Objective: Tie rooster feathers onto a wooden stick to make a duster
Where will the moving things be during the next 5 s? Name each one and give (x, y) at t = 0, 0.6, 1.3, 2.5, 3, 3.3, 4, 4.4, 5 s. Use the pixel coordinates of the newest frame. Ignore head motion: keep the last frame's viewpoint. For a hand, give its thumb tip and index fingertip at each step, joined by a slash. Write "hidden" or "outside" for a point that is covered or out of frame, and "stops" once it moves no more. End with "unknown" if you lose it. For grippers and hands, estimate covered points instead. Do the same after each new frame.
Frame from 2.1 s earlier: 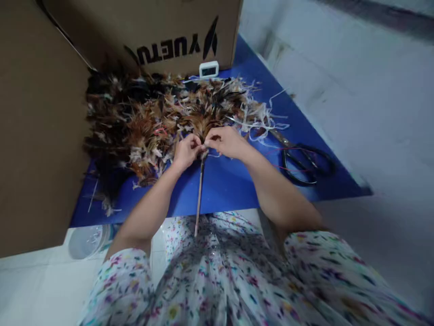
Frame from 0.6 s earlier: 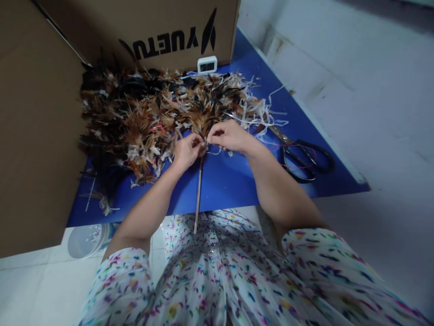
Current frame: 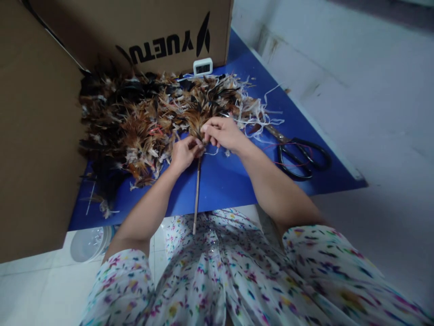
left hand: (201, 145)/(201, 147) (200, 145)/(197, 146) (201, 149)/(195, 147) (196, 144)/(198, 143) (195, 143)/(198, 140) (195, 143)/(199, 138) (194, 143)/(198, 137) (198, 144)/(198, 144) (196, 145)/(194, 146)
right hand: (203, 130)/(203, 136) (206, 141)/(203, 144) (202, 142)/(197, 141) (202, 145)/(197, 142) (203, 143)/(199, 142) (203, 143)/(197, 142) (202, 141)/(197, 143) (205, 142)/(202, 143) (206, 142)/(204, 143)

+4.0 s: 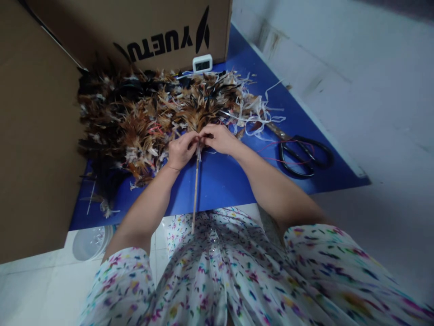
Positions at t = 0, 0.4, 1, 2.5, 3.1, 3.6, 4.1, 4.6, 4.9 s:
left hand: (194, 142)/(198, 136) (198, 142)/(198, 143) (196, 144)/(194, 145) (197, 142)/(194, 142) (198, 145)/(200, 144) (197, 145)/(199, 147) (198, 145)/(197, 146) (200, 144)/(193, 145) (199, 146)/(193, 145)

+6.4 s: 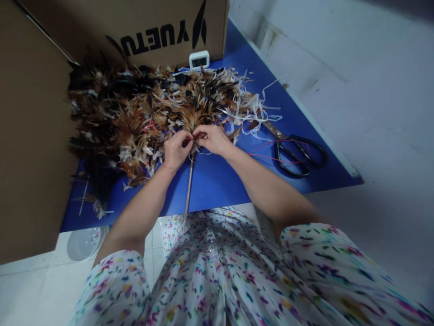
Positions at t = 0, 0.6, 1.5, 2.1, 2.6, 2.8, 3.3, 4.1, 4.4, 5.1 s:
wooden stick with tied rooster feathers: (193, 142) (193, 143) (195, 145) (194, 146) (194, 146) (194, 144) (192, 144) (166, 118) (169, 118) (149, 121)
thin red binding string: (259, 156) (260, 156) (261, 158) (262, 157) (261, 157) (261, 157) (260, 157) (250, 155) stops
left hand: (190, 141)/(192, 141) (190, 141)/(190, 141) (189, 144)/(192, 144) (187, 147)/(192, 147) (185, 148)/(191, 147) (182, 145)/(190, 142) (193, 149)/(189, 151) (170, 120)/(173, 130) (168, 120)/(172, 125) (152, 109)/(164, 121)
right hand: (197, 142)/(192, 139) (198, 142)/(193, 141) (201, 142)/(197, 143) (201, 144)/(199, 145) (201, 144)/(199, 145) (201, 144)/(199, 146) (201, 142)/(197, 144) (171, 162)/(176, 163) (166, 169)/(176, 163) (175, 160)/(174, 159)

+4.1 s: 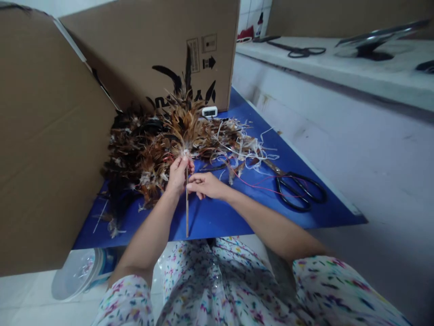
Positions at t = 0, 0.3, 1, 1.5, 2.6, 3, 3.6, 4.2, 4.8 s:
wooden stick with tied rooster feathers: (186, 152) (188, 153) (173, 154) (169, 152) (177, 156) (185, 157) (185, 159) (191, 165) (178, 161)
dark feather tuft with white tie: hidden hidden (228, 160) (227, 157) (225, 129) (231, 134) (228, 132) (204, 158) (181, 153)
thin red binding string: (254, 187) (254, 187) (254, 187) hidden hidden hidden (211, 156) (209, 159) (208, 162)
left hand: (189, 154)/(189, 161) (187, 154)/(189, 157) (177, 146)/(184, 154) (174, 146)/(178, 154) (181, 147)/(186, 156) (185, 151)/(192, 160) (191, 156)/(190, 164) (210, 168)/(199, 170) (195, 160)/(184, 163)
right hand: (186, 187)/(190, 189) (182, 193)/(190, 188) (188, 186)/(187, 185) (216, 164)/(214, 161) (220, 131)/(221, 133) (224, 136)/(227, 134) (220, 138)/(225, 137) (197, 163)/(204, 162) (212, 161)/(212, 164)

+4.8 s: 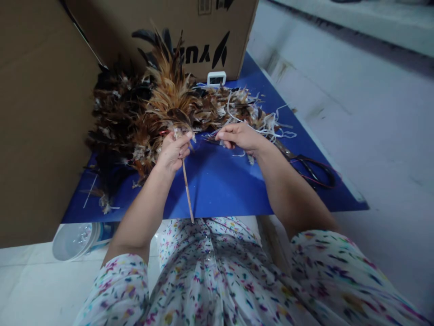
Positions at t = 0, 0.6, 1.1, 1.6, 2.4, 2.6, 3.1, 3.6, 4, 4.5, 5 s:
wooden stick with tied rooster feathers: (178, 134) (171, 131) (164, 129) (160, 130) (157, 128) (161, 129) (167, 132) (161, 131) (171, 132) (187, 132) (197, 137)
dark feather tuft with white tie: (182, 122) (174, 118) (165, 115) (161, 115) (158, 112) (162, 113) (171, 115) (166, 115) (182, 116) (207, 113) (205, 118)
thin red binding string: (210, 138) (220, 131) (222, 130) (223, 129) (232, 144) (240, 145) (249, 152) stops
left hand: (197, 133)/(185, 136) (190, 128)/(178, 134) (186, 123)/(173, 129) (183, 123)/(169, 130) (182, 120)/(167, 128) (183, 122)/(168, 129) (190, 125)/(175, 134) (183, 124)/(169, 130) (196, 130)/(181, 134) (200, 136)/(195, 138) (201, 141)/(202, 141)
right hand: (216, 136)/(216, 140) (237, 122)/(234, 121) (179, 143)/(180, 141) (205, 144)/(206, 146) (186, 147)/(180, 137) (192, 150)/(184, 144) (189, 153)/(182, 157) (196, 159)/(189, 149) (210, 120)/(208, 122) (198, 118)/(211, 128) (196, 129)/(205, 134)

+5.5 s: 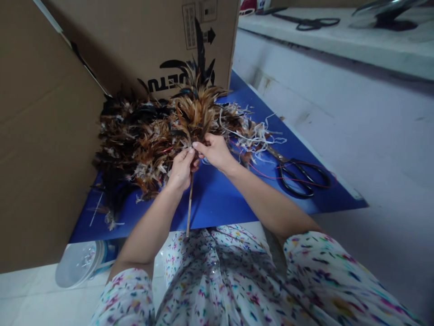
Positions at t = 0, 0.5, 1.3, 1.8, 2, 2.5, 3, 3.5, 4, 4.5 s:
wooden stick with tied rooster feathers: (193, 149) (193, 149) (175, 141) (170, 139) (169, 140) (167, 140) (175, 142) (187, 147) stops
small brown feather tuft: hidden hidden hidden hidden (207, 119) (199, 123) (214, 115) (196, 132) (197, 134) (195, 136)
left hand: (199, 145)/(199, 154) (199, 144)/(198, 156) (178, 135)/(181, 141) (173, 134)/(176, 139) (171, 134)/(175, 139) (170, 134)/(173, 138) (177, 137)/(180, 140) (187, 142)/(190, 150) (192, 143)/(192, 152) (192, 143)/(189, 152)
right hand: (191, 143)/(199, 148) (191, 144)/(199, 149) (222, 156)/(219, 157) (215, 137)/(209, 137) (197, 133)/(196, 133) (195, 123)/(196, 126) (207, 124)/(217, 124) (190, 143)/(196, 143) (189, 145)/(198, 145) (187, 150)/(194, 145)

